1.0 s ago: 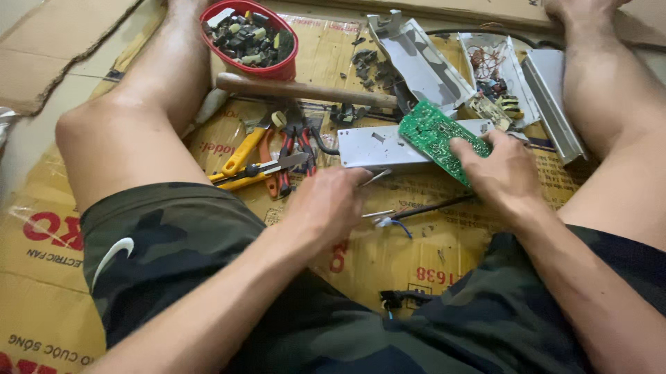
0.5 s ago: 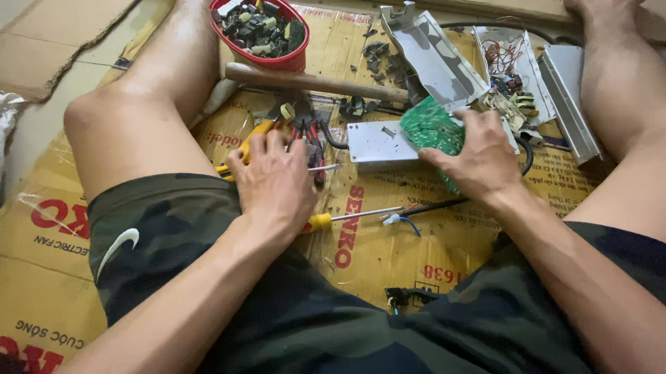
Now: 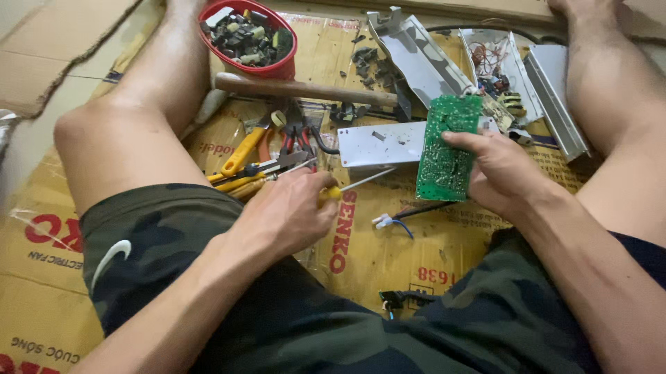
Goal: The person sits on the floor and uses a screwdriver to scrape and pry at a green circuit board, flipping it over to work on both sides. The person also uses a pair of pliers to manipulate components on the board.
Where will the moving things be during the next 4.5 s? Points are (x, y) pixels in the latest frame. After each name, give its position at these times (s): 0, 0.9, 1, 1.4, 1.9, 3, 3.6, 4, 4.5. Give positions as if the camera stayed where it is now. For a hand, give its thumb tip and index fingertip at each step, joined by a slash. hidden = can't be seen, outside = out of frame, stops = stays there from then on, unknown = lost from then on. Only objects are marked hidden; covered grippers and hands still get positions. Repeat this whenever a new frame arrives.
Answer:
green circuit board: (448, 148) (445, 150) (445, 150) (444, 155) (449, 155) (449, 158) (448, 161) (447, 164) (446, 168)
yellow-handled screwdriver: (337, 192) (383, 168) (384, 168) (391, 166) (399, 180) (389, 184) (386, 187) (385, 188) (384, 181)
left hand: (331, 202)/(334, 190) (376, 171)/(388, 160) (379, 172)/(389, 164) (379, 179)/(392, 175) (393, 175)/(400, 186) (388, 187)/(401, 179) (384, 189)/(397, 181) (381, 191)/(396, 182) (374, 183)/(392, 176)
right hand: (441, 135)/(445, 119) (422, 140)/(419, 128) (422, 140)/(420, 127) (426, 149)/(425, 134) (440, 147)/(432, 143) (431, 150)/(444, 133) (430, 149)/(438, 135) (428, 152)/(435, 141) (433, 138)/(436, 143)

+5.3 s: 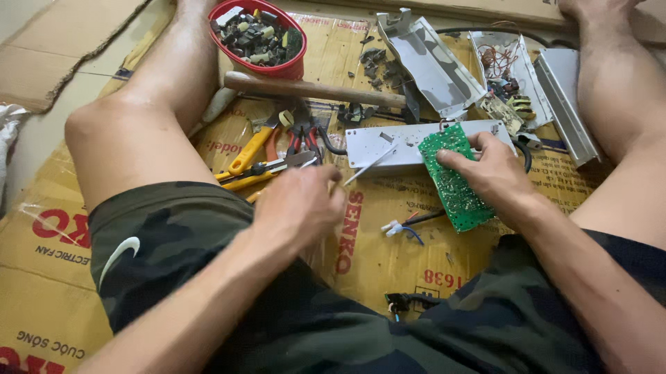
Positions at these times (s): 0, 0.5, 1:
yellow-handled pliers: (264, 171) (270, 147) (380, 163)
left hand: (340, 192)/(337, 190) (281, 149)/(282, 151) (399, 159)/(380, 170)

